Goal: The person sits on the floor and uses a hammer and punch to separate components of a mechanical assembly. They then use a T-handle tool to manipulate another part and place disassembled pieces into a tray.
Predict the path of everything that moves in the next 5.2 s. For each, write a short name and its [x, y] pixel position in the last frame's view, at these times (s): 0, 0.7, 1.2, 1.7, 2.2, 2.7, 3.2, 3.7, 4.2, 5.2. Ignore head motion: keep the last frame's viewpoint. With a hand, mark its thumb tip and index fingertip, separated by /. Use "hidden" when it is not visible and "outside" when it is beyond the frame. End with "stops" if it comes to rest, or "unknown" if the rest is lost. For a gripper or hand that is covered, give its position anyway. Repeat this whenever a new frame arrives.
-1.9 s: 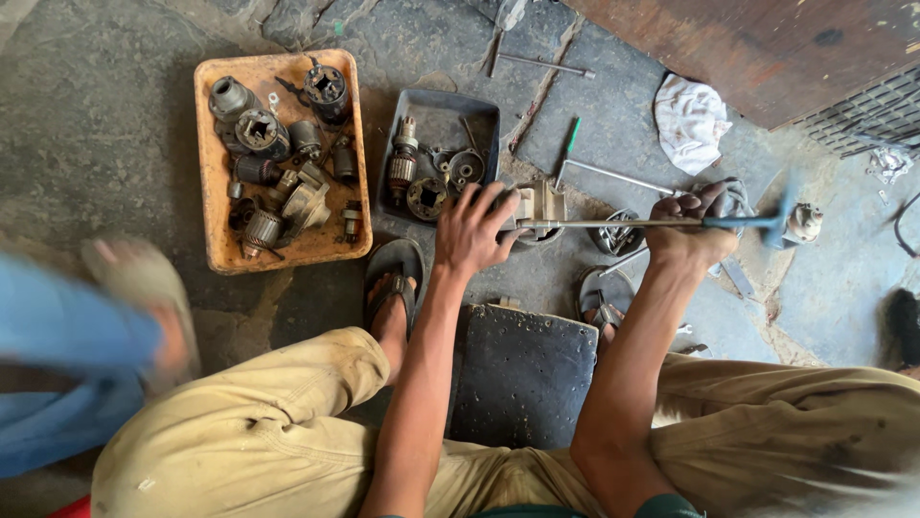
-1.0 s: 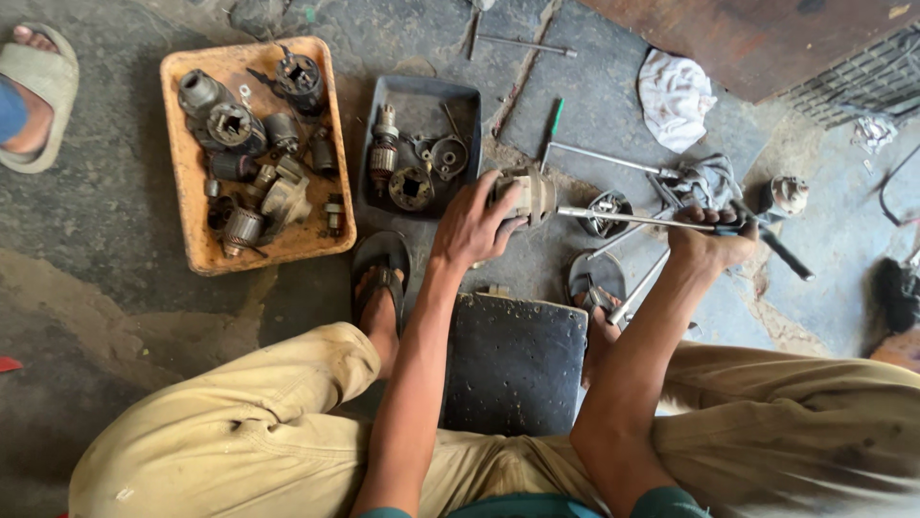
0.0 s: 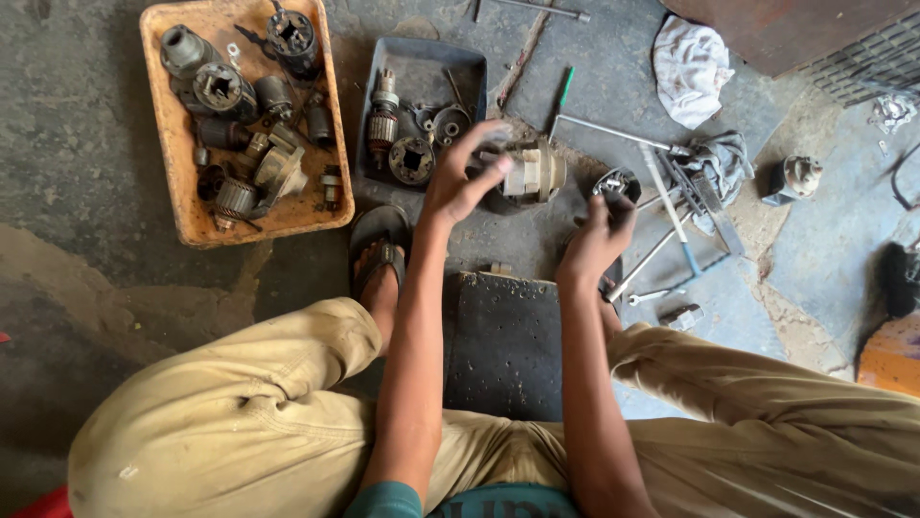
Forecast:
cast metal starter housing: [529, 171] [527, 171] [529, 171] [529, 171] [529, 171] [521, 172] [557, 167] [543, 174] [458, 88] [432, 104]
cylindrical metal solenoid: [486, 155] [431, 246] [431, 246] [436, 244] [438, 237] [440, 187] [469, 80] stops
dark metal pipe section: [510, 199] [510, 199] [510, 199] [510, 199] [510, 199] [510, 199] [510, 199] [510, 199] [510, 199] [552, 155]
left hand: [507, 162]/[504, 125] [503, 201]/[498, 196] [482, 206]/[492, 202] [457, 230]/[432, 223] [453, 235]/[432, 206] [456, 193]/[437, 164] [507, 175]/[504, 146] [551, 211]/[502, 151] [469, 115]/[423, 56] [465, 429]/[465, 409]
right hand: [599, 192]/[605, 189] [543, 193]/[546, 184] [539, 203]/[544, 191] [565, 209]/[567, 197] [510, 141]/[527, 128] [514, 193]/[506, 146] [563, 175]/[598, 132] [560, 189]/[570, 162] [559, 173]/[561, 166] [505, 194]/[565, 145]

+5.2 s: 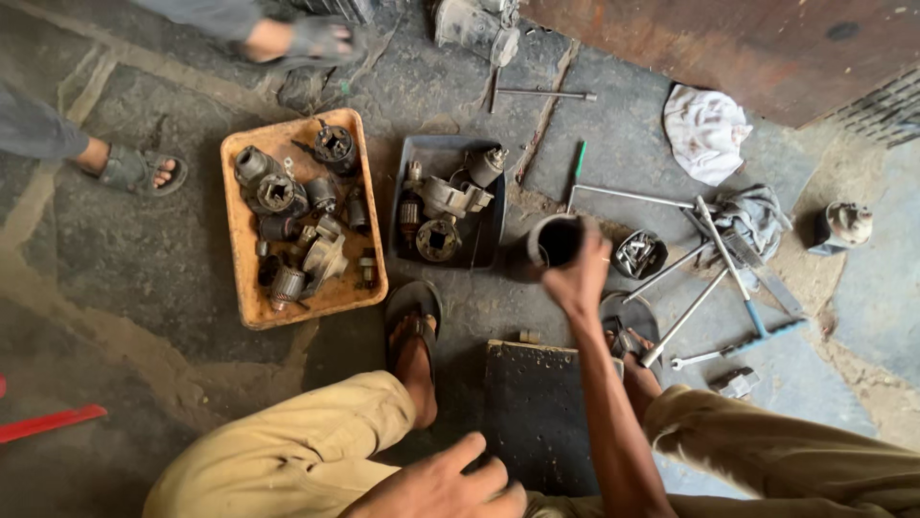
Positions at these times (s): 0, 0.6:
dark metal pipe section: [549, 246] [599, 241]
left hand: outside/[490, 495] [505, 461]/[520, 450]
right hand: [530, 265]/[584, 216] [586, 250]/[654, 211]

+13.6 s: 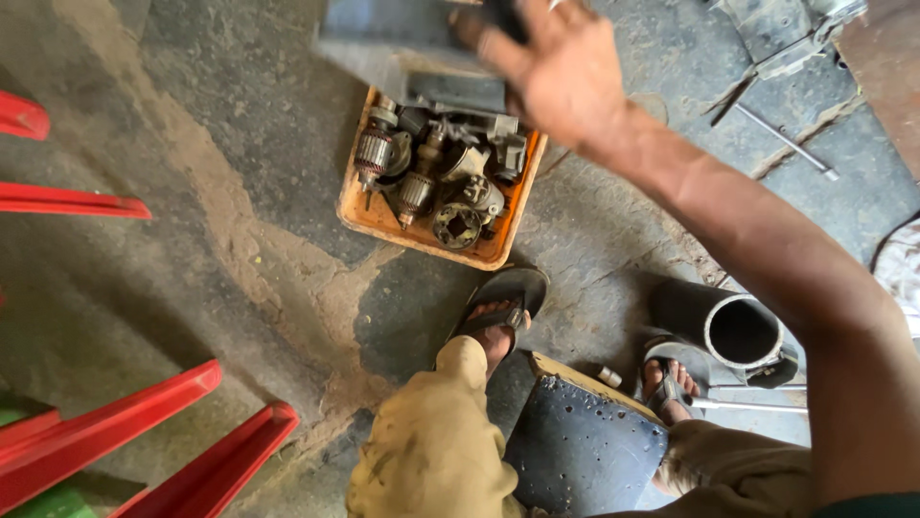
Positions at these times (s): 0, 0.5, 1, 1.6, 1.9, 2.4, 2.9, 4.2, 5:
dark metal pipe section: [722, 322] [722, 322] [722, 322] [722, 322] [722, 322] [694, 301] [708, 306] [703, 309] [673, 329]
dark grey tray: [424, 50] [411, 149] [777, 116] [689, 190] stops
plain steel T-wrench: [747, 407] [747, 407] [747, 407] [772, 412] [784, 414] [780, 409] [797, 444] [784, 422] [788, 455]
right hand: [510, 54]/[475, 30] [466, 126]/[444, 136] [904, 117]/outside [813, 351]/[851, 374] [731, 386]/[725, 397] [724, 390]/[730, 398] [796, 403]/[781, 407] [770, 429]/[794, 431] unknown

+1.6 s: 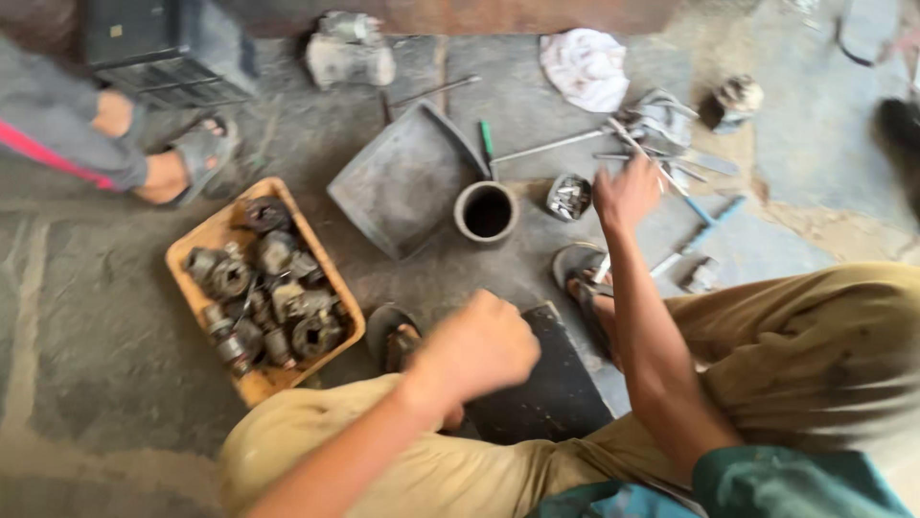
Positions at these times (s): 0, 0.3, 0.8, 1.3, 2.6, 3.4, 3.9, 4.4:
dark metal pipe section: [486, 211] [486, 211] [488, 219] [493, 214] [504, 216] [502, 246] stops
assembled starter motor: [349, 53] [349, 53] [349, 53] [349, 53] [349, 53] [349, 53] [354, 73] [355, 93]
plain steel T-wrench: [623, 216] [637, 209] [635, 208] [651, 218] [660, 209] [647, 232] stops
left hand: [508, 347]/[503, 344] [475, 242]/[482, 181] [501, 250]/[501, 188] [507, 243]/[507, 180] [531, 244]/[519, 190] [402, 62]/[395, 24] [361, 97]/[367, 49] [345, 92]/[345, 74]
right hand: [591, 162]/[626, 147] [602, 228]/[618, 236] [606, 234]/[620, 233] [635, 194]/[632, 206] [663, 221]/[679, 205] unknown

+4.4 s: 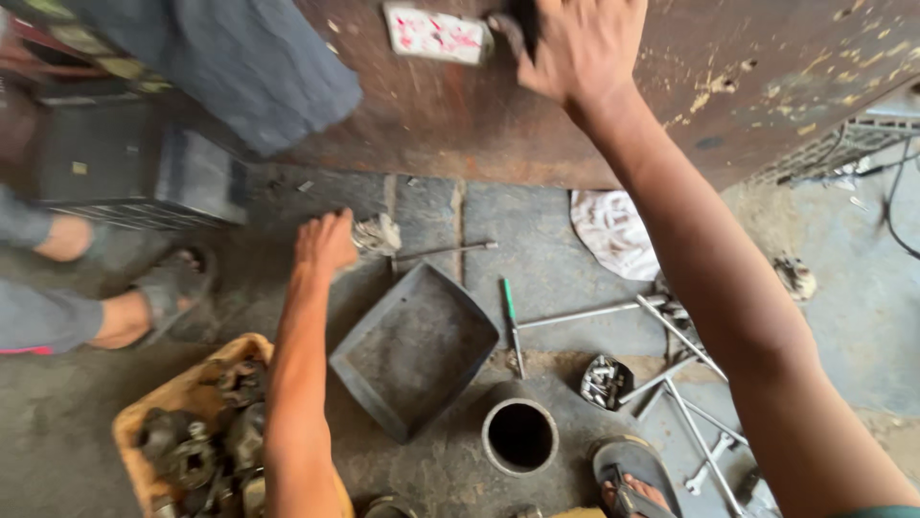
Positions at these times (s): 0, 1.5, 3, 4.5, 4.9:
assembled starter motor: [359, 239] [540, 469] [558, 509] outside outside
left hand: [347, 232]/[349, 210] [520, 445]/[507, 409] [578, 472]/[527, 432] [478, 484]/[504, 460] [485, 485]/[505, 463]
right hand: [515, 30]/outside [607, 416]/[554, 392] outside [697, 444]/[704, 435] [672, 436]/[679, 415]

